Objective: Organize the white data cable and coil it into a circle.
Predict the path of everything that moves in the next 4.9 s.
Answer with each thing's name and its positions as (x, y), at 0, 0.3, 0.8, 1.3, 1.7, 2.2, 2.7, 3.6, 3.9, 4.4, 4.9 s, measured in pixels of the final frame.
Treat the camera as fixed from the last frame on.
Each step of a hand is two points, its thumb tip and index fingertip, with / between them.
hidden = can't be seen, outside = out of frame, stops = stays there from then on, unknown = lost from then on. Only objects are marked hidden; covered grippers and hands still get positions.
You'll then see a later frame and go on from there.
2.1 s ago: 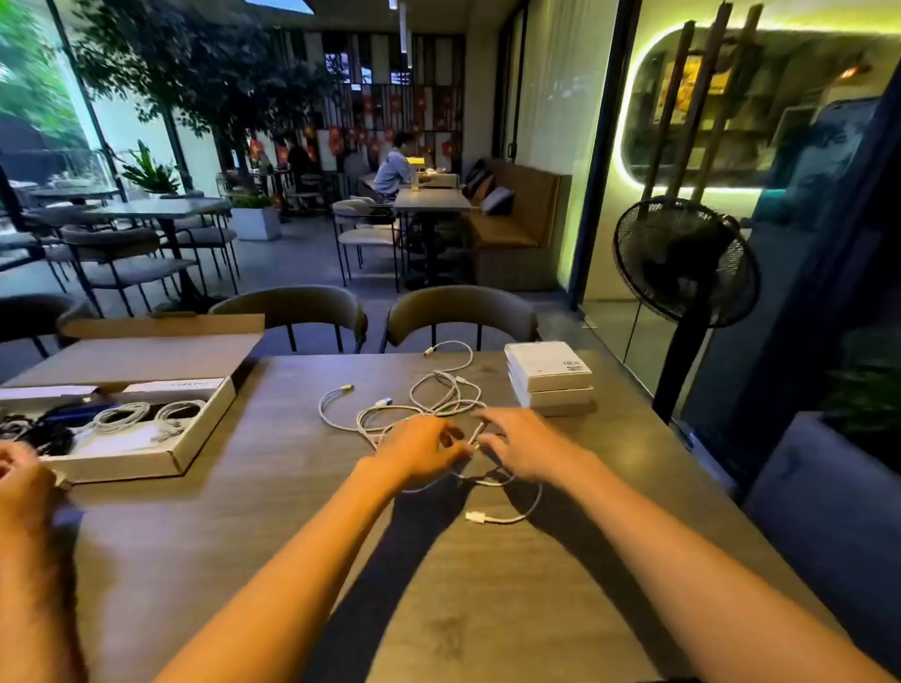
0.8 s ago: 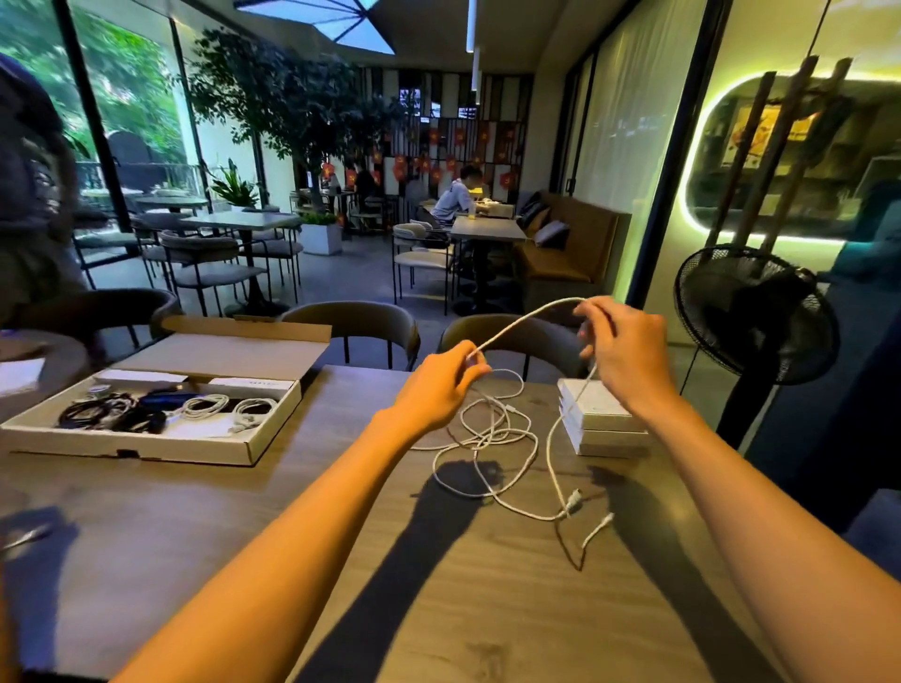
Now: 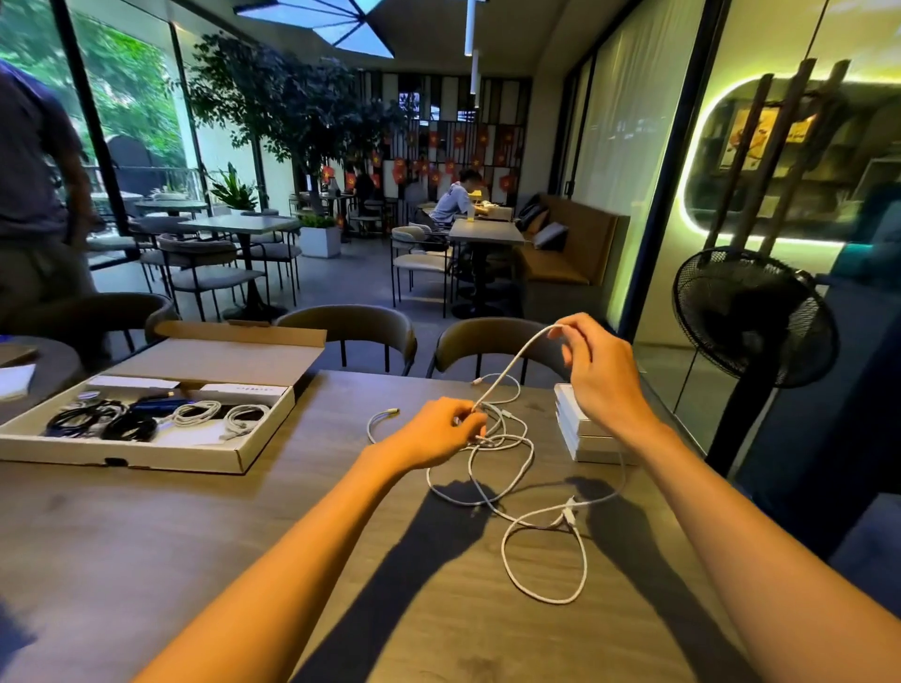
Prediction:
white data cable: (532, 342) (565, 325) (588, 346) (535, 373) (486, 405) (530, 337) (487, 389) (517, 356) (493, 379) (518, 395) (495, 357)
left hand: (485, 415)/(485, 434) (493, 407)/(490, 430) (481, 394)/(479, 423) (535, 368)/(537, 402) (477, 303)/(497, 314) (513, 334)/(504, 358) (488, 309)/(498, 332) (489, 313)/(497, 338) (489, 321)/(500, 344) (513, 369)/(519, 415) (492, 316)/(508, 334)
right hand: (570, 327)/(552, 337) (621, 317)/(600, 321) (653, 354)/(636, 355) (530, 378)/(513, 334) (488, 416)/(493, 449) (547, 320)/(541, 342) (486, 402)/(479, 443) (536, 355)/(526, 381) (499, 400)/(479, 429) (517, 378)/(535, 390) (508, 393)/(494, 421)

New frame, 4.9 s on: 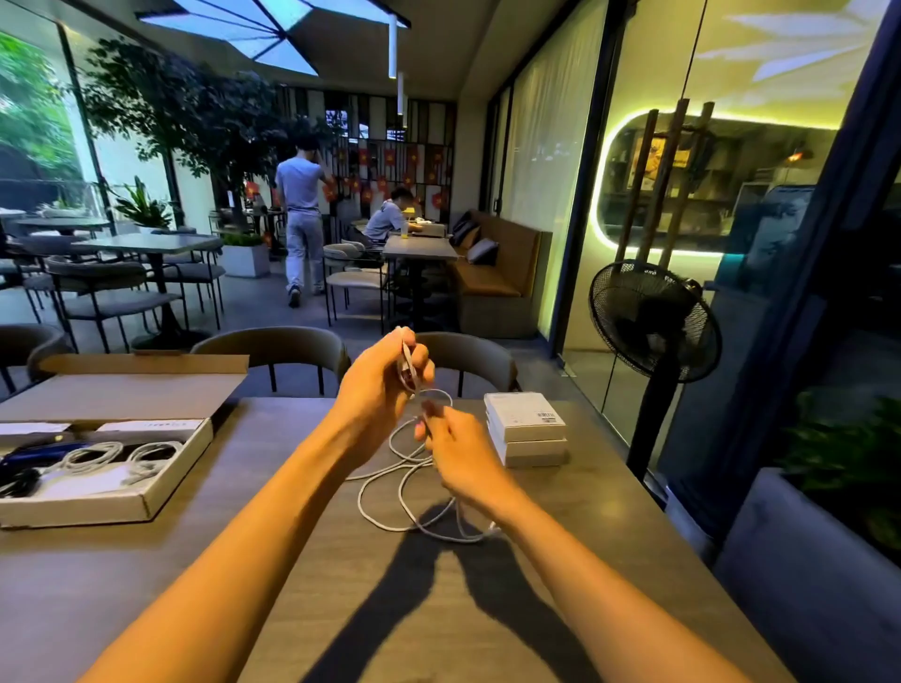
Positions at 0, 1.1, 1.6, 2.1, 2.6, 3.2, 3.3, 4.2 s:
white data cable: (411, 375) (417, 392) (441, 424) (439, 417) (448, 423) (446, 423) (445, 421) (498, 411)
left hand: (405, 335)/(420, 351) (380, 345)/(395, 386) (422, 380)/(434, 420) (423, 388)/(441, 407) (440, 407)/(438, 411) (426, 388)/(452, 395) (423, 387)/(452, 401) (472, 416)/(484, 418)
right hand: (427, 408)/(415, 437) (414, 411)/(395, 440) (457, 411)/(466, 441) (462, 409)/(446, 404) (465, 403)/(458, 391) (443, 420)/(446, 392) (439, 430)/(447, 391) (509, 416)/(516, 406)

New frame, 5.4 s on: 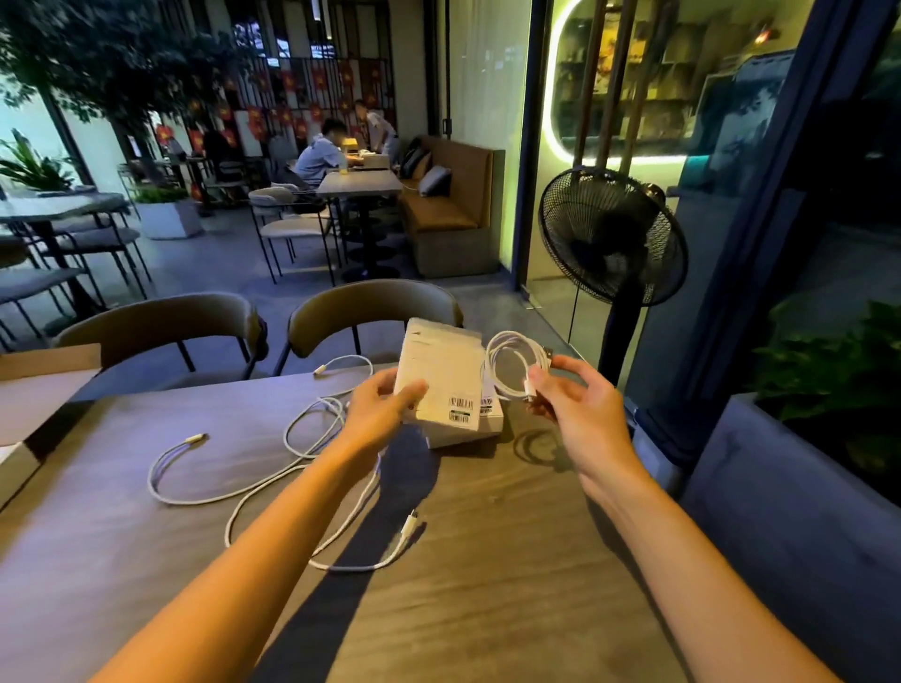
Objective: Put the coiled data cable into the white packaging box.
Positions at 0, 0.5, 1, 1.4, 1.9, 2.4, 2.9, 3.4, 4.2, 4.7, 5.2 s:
white data cable: (515, 365) (449, 353) hidden hidden hidden hidden hidden hidden hidden hidden hidden
white data cable: (331, 528) (331, 528) (331, 528) (331, 528) (326, 500) (361, 487) (312, 502) (309, 496) (339, 522) (339, 505) (344, 487)
small white packaging box: (441, 376) (415, 446) (345, 476) (454, 451) (538, 504) (515, 607) stops
left hand: (422, 383)/(415, 373) (383, 460)/(383, 416) (348, 476)/(343, 428) (382, 525)/(371, 447) (365, 550)/(362, 556) (352, 478)/(364, 479) (280, 443)/(345, 443) (269, 430)/(341, 459) (270, 431)/(303, 442) (296, 475)/(314, 489) (206, 396)/(213, 440)
right hand: (537, 365)/(546, 354) (467, 342)/(475, 314) (407, 385)/(391, 351) (482, 436)/(515, 375) (539, 484)/(600, 415) (363, 504)/(356, 456) (329, 388)/(315, 387) (319, 405)/(310, 390) (326, 501)/(300, 508) (287, 508)/(295, 522) (334, 478)/(328, 470)

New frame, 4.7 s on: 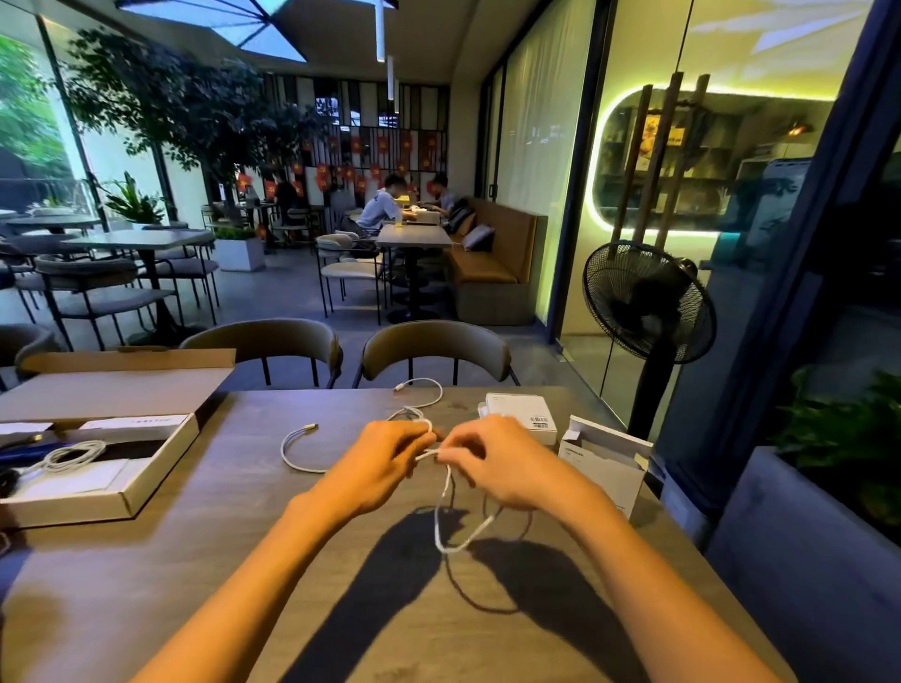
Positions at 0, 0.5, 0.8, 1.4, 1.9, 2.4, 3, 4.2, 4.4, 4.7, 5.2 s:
white data cable: (445, 472) (453, 457) (435, 448) (435, 427) (437, 441) (440, 414) (379, 406) (412, 418) (391, 395) (400, 449) (418, 412)
left hand: (433, 437)/(439, 451) (414, 369)/(424, 391) (368, 359)/(397, 358) (391, 411)/(393, 433) (423, 406)/(416, 431) (430, 393)/(424, 429) (363, 397)/(374, 412) (401, 375)/(399, 417) (368, 349)/(383, 381) (396, 391)/(420, 410) (404, 373)/(400, 415)
right hand: (437, 450)/(437, 463) (451, 446)/(444, 442) (449, 435)/(438, 454) (502, 392)/(485, 423) (455, 434)/(445, 435) (471, 379)/(466, 395) (387, 427)/(405, 466) (438, 392)/(434, 426) (420, 454)/(416, 482) (405, 477)/(400, 496) (435, 383)/(419, 403)

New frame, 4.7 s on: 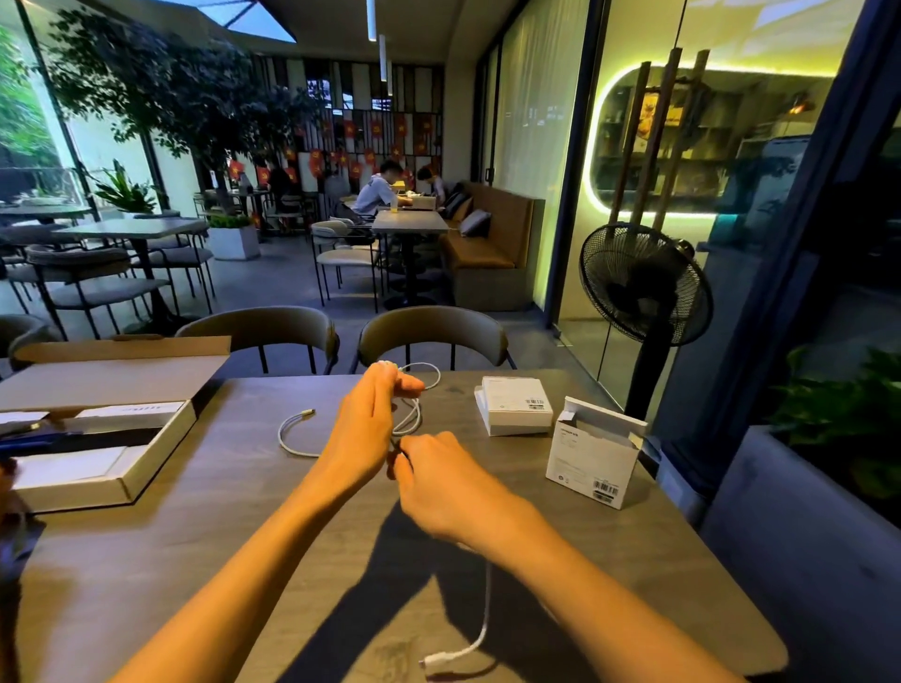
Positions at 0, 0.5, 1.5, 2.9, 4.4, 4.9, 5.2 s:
white data cable: (396, 430) (413, 392) (429, 420) (418, 382) (439, 430) (417, 413) (412, 411)
left hand: (392, 374)/(415, 392) (398, 355)/(394, 396) (421, 396)/(433, 403) (396, 365)/(410, 397) (430, 427)/(440, 429) (405, 421)/(407, 420) (398, 413)/(397, 413)
right hand: (402, 458)/(397, 477) (430, 366)/(414, 385) (439, 398)/(443, 421) (444, 408)/(438, 414) (428, 438)/(446, 403) (419, 439)/(442, 404) (417, 432)/(438, 421)

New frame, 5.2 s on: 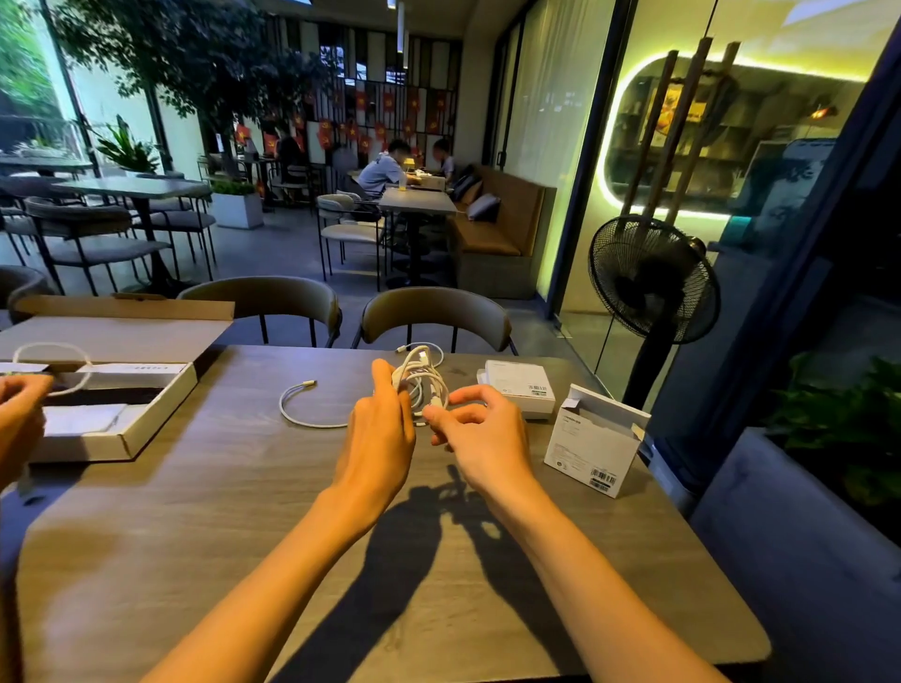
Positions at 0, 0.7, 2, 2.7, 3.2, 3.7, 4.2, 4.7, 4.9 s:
white data cable: (421, 386) (408, 389) (414, 385) (435, 402) (426, 404) (423, 414) (416, 410) (435, 424) (436, 418)
left hand: (407, 387)/(406, 387) (403, 380)/(421, 404) (396, 376)/(406, 396) (431, 405)/(437, 415) (415, 399)/(432, 407) (412, 411)/(429, 414) (404, 417)/(423, 431) (424, 420)/(433, 424) (429, 419)/(434, 422)
right hand: (425, 408)/(446, 398) (424, 419)/(409, 407) (426, 406)/(419, 386) (455, 382)/(457, 382) (454, 395)/(445, 392) (445, 407)/(446, 399) (465, 401)/(458, 395) (455, 414)/(454, 396) (452, 414)/(459, 412)

